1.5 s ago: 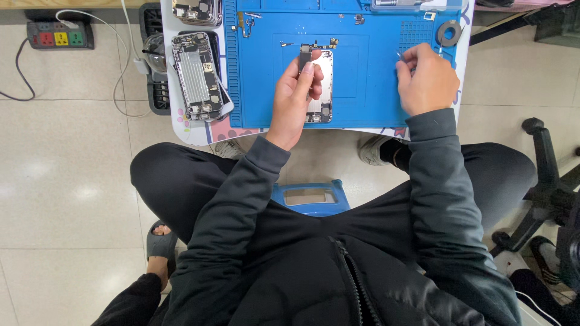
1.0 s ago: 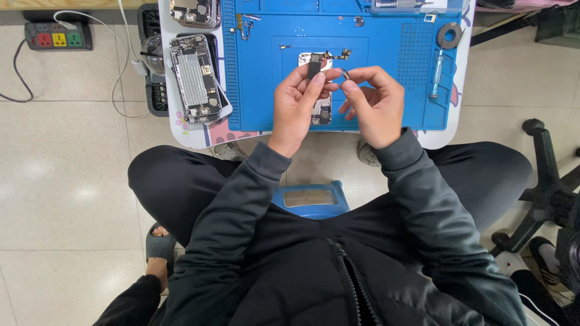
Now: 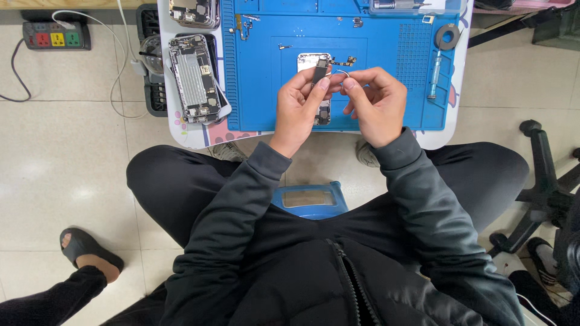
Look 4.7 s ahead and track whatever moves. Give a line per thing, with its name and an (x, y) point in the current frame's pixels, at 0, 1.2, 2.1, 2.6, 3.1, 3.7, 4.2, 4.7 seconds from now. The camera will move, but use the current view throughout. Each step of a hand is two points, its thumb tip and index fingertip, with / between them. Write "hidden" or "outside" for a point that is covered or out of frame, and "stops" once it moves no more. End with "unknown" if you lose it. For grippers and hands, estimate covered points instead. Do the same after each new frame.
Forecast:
phone logic board: (320, 72) (325, 77) (323, 79) (320, 80) stops
left hand: (327, 81)/(332, 66) (329, 87)/(338, 73) (331, 84)/(337, 85) (329, 82)/(333, 89) (324, 81)/(328, 90) (327, 86)/(329, 95) stops
right hand: (348, 80)/(347, 77) (347, 80)/(347, 75) (344, 82)/(344, 82) (342, 83)/(343, 83) stops

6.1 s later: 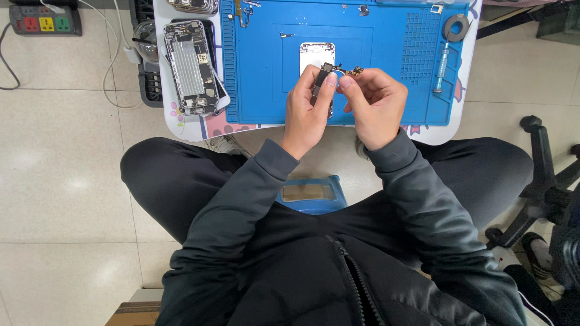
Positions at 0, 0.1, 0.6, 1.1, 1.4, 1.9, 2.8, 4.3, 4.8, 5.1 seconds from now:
curved metal tweezers: (357, 84) (356, 84) (356, 85) (354, 89) (353, 90) (353, 94) (359, 86) (406, 63) (405, 66) (405, 68)
left hand: (332, 79)/(333, 89) (331, 78)/(333, 90) (326, 78)/(334, 75) (330, 74)/(336, 70) (329, 74)/(336, 75) (328, 76)/(336, 79) (335, 78)/(334, 63) (326, 70)/(326, 61) (333, 73)/(340, 70) (328, 68)/(337, 63)
right hand: (344, 76)/(344, 78) (342, 77)/(342, 79) (342, 78)/(342, 80) (339, 82)/(338, 81) (337, 83)/(337, 84) (338, 87)/(337, 87) (348, 78)/(347, 75) (399, 57)/(404, 51) (356, 79)/(351, 58) (343, 72)/(337, 61)

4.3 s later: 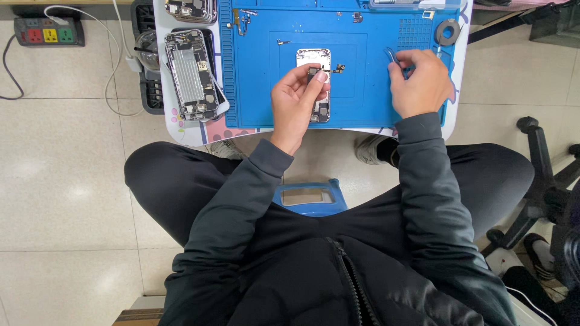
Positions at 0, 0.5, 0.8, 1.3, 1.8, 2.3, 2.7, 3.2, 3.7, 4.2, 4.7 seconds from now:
phone logic board: (313, 75) (324, 87) (320, 84) (255, 59) (253, 56) (248, 54) (247, 53) (245, 54) (265, 56) (322, 82) (324, 98)
curved metal tweezers: (400, 67) (400, 70) (400, 72) (400, 75) (388, 50) (303, 41) (300, 43) (300, 43) (345, 28) (404, 95) (386, 101)
small black flex cable piece: (283, 43) (283, 43) (283, 43) (283, 43) (283, 43) (283, 43) (283, 43) (279, 41) (313, 26) (369, 94) (350, 100)
left hand: (322, 76)/(322, 67) (329, 78)/(336, 75) (323, 73)/(333, 69) (252, 49)/(262, 47) (256, 51)/(259, 47) (252, 50)/(256, 44) (253, 50)/(254, 43) (251, 50)/(252, 42) (272, 52)/(278, 43) (340, 85)/(341, 81) (336, 106)/(342, 98)
right hand: (393, 62)/(398, 56) (351, 83)/(345, 63) (338, 77)/(331, 66) (389, 68)/(405, 57) (383, 48)/(385, 41) (301, 36)/(299, 34) (297, 38)/(296, 39) (301, 37)/(298, 38) (339, 25)/(337, 20) (402, 90)/(401, 90) (384, 92)/(375, 96)

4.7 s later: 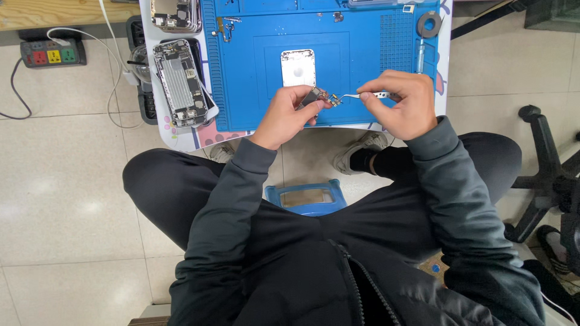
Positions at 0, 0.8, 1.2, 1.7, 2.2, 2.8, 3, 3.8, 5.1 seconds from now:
curved metal tweezers: (370, 95) (357, 92) (358, 90) (358, 90) (358, 91) (360, 90) (358, 90) stops
right hand: (367, 87)/(358, 91) (354, 84)/(346, 89) (355, 82)/(348, 86) (355, 83)/(349, 87) (354, 83)/(347, 88) (357, 83)/(351, 87) (355, 82)/(348, 86) (352, 81)/(345, 79) (352, 81)/(345, 82)

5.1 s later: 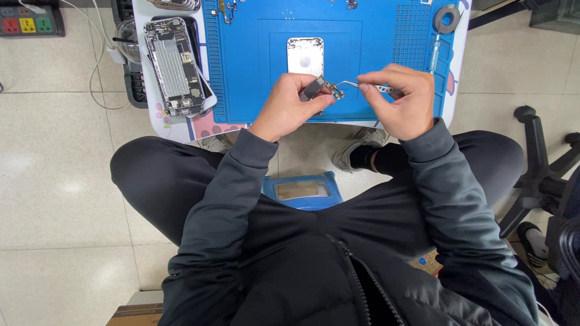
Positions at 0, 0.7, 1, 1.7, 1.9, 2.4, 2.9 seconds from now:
left hand: (331, 99)/(334, 96) (330, 99)/(333, 97) (331, 98)/(333, 98) (333, 94)/(336, 100) (332, 95)/(335, 97) (333, 90)/(336, 99) (332, 86)/(334, 103)

